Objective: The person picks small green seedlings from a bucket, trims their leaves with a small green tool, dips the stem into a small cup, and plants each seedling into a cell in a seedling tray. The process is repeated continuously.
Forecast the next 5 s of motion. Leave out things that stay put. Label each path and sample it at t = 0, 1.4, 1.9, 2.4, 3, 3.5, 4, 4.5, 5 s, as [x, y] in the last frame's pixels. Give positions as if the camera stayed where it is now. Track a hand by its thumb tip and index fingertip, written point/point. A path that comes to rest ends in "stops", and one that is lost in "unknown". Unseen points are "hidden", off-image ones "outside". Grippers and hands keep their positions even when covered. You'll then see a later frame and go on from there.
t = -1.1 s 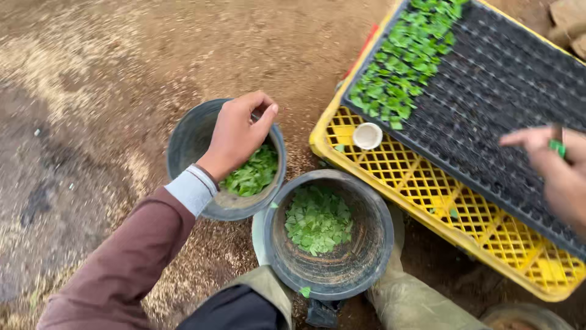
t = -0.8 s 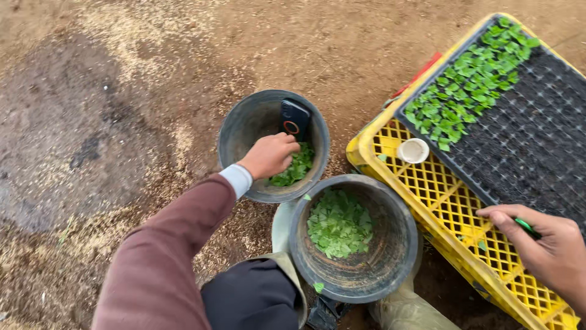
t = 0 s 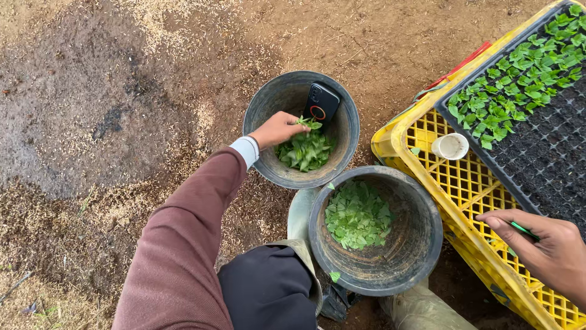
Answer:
small green-handled knife: [519, 227] [482, 223] [483, 227] [482, 231] [467, 230] [463, 191] [465, 191] [463, 211] [457, 213]
green seedling cutting: hidden hidden hidden [303, 149] [334, 143] [426, 199] [418, 199] [418, 160] [412, 176]
left hand: [304, 129]/[307, 132] [301, 149]/[305, 149] [296, 148]/[296, 150] [296, 142]/[294, 140] [325, 140]/[330, 143] [422, 193]/[428, 184] [414, 192]/[417, 184] [402, 160]/[406, 170] [403, 170]/[403, 182]
right hand: [490, 223]/[484, 218] [465, 230]/[459, 213] [465, 235]/[459, 216] [468, 240]/[460, 222] [452, 237]/[443, 222] [441, 195]/[435, 183] [439, 195]/[429, 192] [450, 210]/[440, 206] [447, 211]/[432, 203]

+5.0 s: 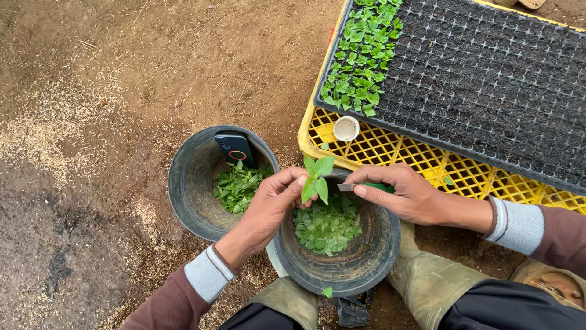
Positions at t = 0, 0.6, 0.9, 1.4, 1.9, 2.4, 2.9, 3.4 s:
small green-handled knife: [368, 187] [386, 157] [490, 64] [575, 111] [569, 127] [361, 165] [418, 156] [511, 139]
green seedling cutting: [315, 178] [308, 178] [276, 156] [291, 135] [299, 126] [300, 119] [306, 116] [306, 135]
small white cup: [346, 129] [346, 129] [346, 129] [346, 129] [346, 129] [340, 148] [385, 138] [465, 120]
black seedling tray: [462, 84] [462, 84] [462, 84] [462, 84] [462, 84] [462, 84] [462, 84] [456, 115]
left hand: [304, 178]/[313, 186] [295, 179]/[308, 185] [269, 162]/[280, 161] [283, 140]/[292, 140] [291, 131]/[300, 132] [295, 126]/[306, 122] [301, 125]/[310, 117] [301, 141]/[311, 133]
right hand: [359, 190]/[348, 188] [365, 172]/[359, 161] [460, 63]/[464, 72] [540, 102]/[537, 113] [525, 121]/[529, 128] [357, 175]/[338, 137] [392, 172]/[390, 133] [472, 154]/[484, 117]

